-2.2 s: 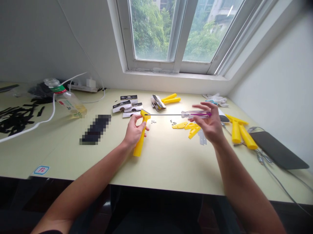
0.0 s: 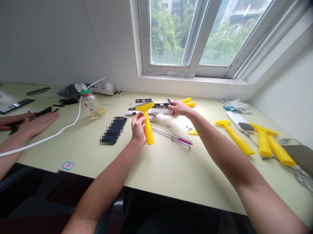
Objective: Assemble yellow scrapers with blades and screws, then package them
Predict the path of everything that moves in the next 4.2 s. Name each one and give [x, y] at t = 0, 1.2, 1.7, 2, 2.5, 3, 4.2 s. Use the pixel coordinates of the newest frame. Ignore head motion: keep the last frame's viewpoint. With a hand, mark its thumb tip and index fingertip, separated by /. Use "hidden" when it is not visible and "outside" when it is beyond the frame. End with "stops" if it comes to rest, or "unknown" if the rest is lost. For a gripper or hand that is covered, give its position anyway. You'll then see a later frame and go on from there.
yellow scraper: [148, 125] [161, 126] [161, 128] [166, 131] [174, 131] [199, 155] [186, 105]
black and white packaging card: [162, 109] [177, 139] [171, 142] [172, 146] [177, 139] [188, 132] [173, 104]
left hand: [146, 116]/[142, 113] [164, 120]/[158, 118] [164, 120]/[156, 118] [170, 124]/[162, 122] [171, 129]/[166, 127] [177, 132]/[179, 125] [177, 111]/[175, 106]
right hand: [168, 107]/[170, 110] [186, 133]/[186, 135] [177, 145]/[173, 140] [179, 146]/[179, 143] [185, 136]/[185, 135] [194, 129]/[196, 123] [197, 129]/[194, 129]

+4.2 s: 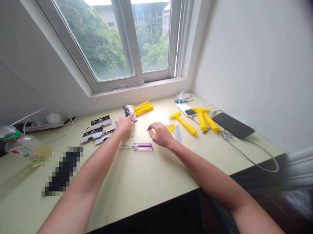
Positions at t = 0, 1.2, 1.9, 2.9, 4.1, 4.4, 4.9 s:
yellow scraper: [183, 123] [141, 142] [126, 145] [133, 158] [128, 181] [123, 183] [121, 182]
gray metal blade: hidden hidden [178, 134] [150, 134] [144, 150] [141, 153] [135, 149]
right hand: [152, 130]/[149, 131] [140, 135]/[144, 131] [178, 138]/[175, 128] [146, 131]/[145, 125] [140, 147]/[137, 148] [136, 149]/[134, 150] [161, 130]/[158, 127]

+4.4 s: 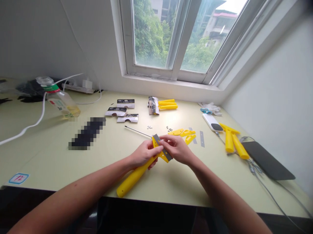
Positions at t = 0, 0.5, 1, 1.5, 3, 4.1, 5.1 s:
yellow scraper: [142, 168] [139, 165] [140, 165] [141, 164] [142, 162] [142, 166] [138, 163]
gray metal blade: [163, 148] [158, 141] [157, 142] [158, 142] hidden [160, 140] [159, 139]
yellow plastic clamp plate: [176, 133] [176, 133] [175, 133] [177, 134] [156, 140] [158, 145] [154, 142]
left hand: [164, 146]/[162, 151] [159, 141]/[156, 149] [159, 140]/[155, 148] [160, 140]/[156, 148] [157, 139]/[157, 144] [163, 147]/[159, 150] [159, 141]/[156, 146]
right hand: [160, 141]/[155, 141] [181, 133]/[177, 128] [178, 134]/[175, 133] [177, 136]/[175, 134] [159, 141]/[159, 141] [162, 142]/[163, 146] [160, 138]/[162, 141]

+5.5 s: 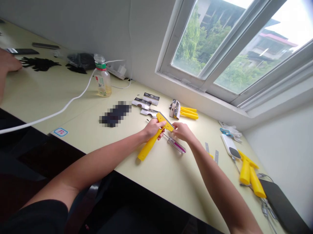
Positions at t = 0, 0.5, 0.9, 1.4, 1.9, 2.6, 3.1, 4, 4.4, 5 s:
yellow scraper: [153, 140] [153, 142] [155, 155] [158, 156] [157, 157] stops
gray metal blade: [167, 120] [169, 124] [178, 135] [183, 146] [182, 150] hidden hidden hidden hidden [182, 149]
yellow plastic clamp plate: [165, 122] [167, 126] [176, 142] [179, 147] [179, 148] [177, 148] [177, 148] [177, 148] stops
left hand: [169, 120]/[164, 125] [172, 125]/[167, 129] [181, 144]/[174, 146] [183, 149]/[175, 153] [183, 151]/[176, 156] [181, 151]/[174, 154] [179, 150]/[172, 155] [183, 150]/[174, 154] [181, 151]/[174, 154] [183, 151]/[174, 156]
right hand: [172, 129]/[171, 130] [175, 130]/[175, 130] [178, 138]/[176, 140] [177, 140]/[176, 134] [178, 142]/[176, 143] [176, 143]/[174, 143] [177, 144]/[177, 146] [178, 143]/[176, 137] [177, 143]/[174, 143] [177, 145]/[177, 135]

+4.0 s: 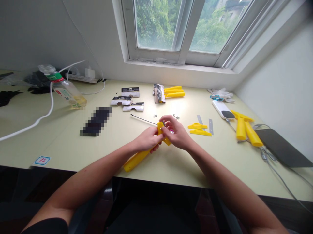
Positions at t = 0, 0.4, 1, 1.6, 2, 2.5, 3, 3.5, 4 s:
yellow scraper: [145, 151] [145, 152] [145, 152] [159, 134] [158, 130] [146, 132] [150, 136] [150, 138] [151, 139]
gray metal blade: hidden hidden [168, 132] [173, 130] [171, 125] [155, 107] [161, 111] [161, 113] [164, 115]
yellow plastic clamp plate: [164, 133] [165, 134] [165, 134] [170, 131] [168, 126] [154, 111] [160, 115] [160, 117] [163, 119]
left hand: [169, 133]/[162, 140] [168, 135]/[162, 141] [170, 135]/[163, 142] [163, 140]/[170, 128] [160, 132]/[167, 127] [157, 117]/[155, 112] [162, 123]/[161, 118] [163, 124]/[163, 121] [165, 127]/[164, 121]
right hand: [163, 128]/[160, 123] [163, 128]/[159, 130] [162, 130]/[161, 120] [167, 124]/[166, 120] [174, 118]/[171, 112] [178, 118]/[176, 117] [175, 118]/[173, 118] [169, 121]/[167, 121] [168, 124]/[171, 114]

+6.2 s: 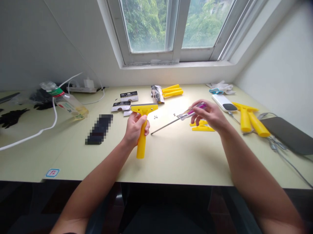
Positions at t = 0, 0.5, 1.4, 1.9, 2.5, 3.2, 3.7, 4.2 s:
purple-handled screwdriver: [181, 118] [204, 103] [198, 106] [197, 106] [197, 105] [198, 105] [186, 112] [190, 109]
gray metal blade: [145, 105] [150, 110] [150, 110] [150, 110] [150, 110] [149, 110] [142, 108] [144, 108]
yellow plastic clamp plate: [145, 109] [150, 114] [149, 114] [149, 114] [149, 113] [149, 114] [142, 111] [144, 113]
left hand: [150, 117]/[145, 114] [154, 120]/[151, 117] [155, 121]/[151, 117] [155, 120]/[151, 116] [155, 120]/[150, 117] [154, 120]/[150, 117] [149, 118]/[146, 115] [152, 120]/[149, 116]
right hand: [192, 109]/[193, 109] [230, 90]/[231, 92] [214, 91]/[215, 98] [212, 92]/[211, 99] [216, 90]/[214, 98] [219, 90]/[218, 97] [202, 118]/[209, 108] [208, 109]/[215, 95]

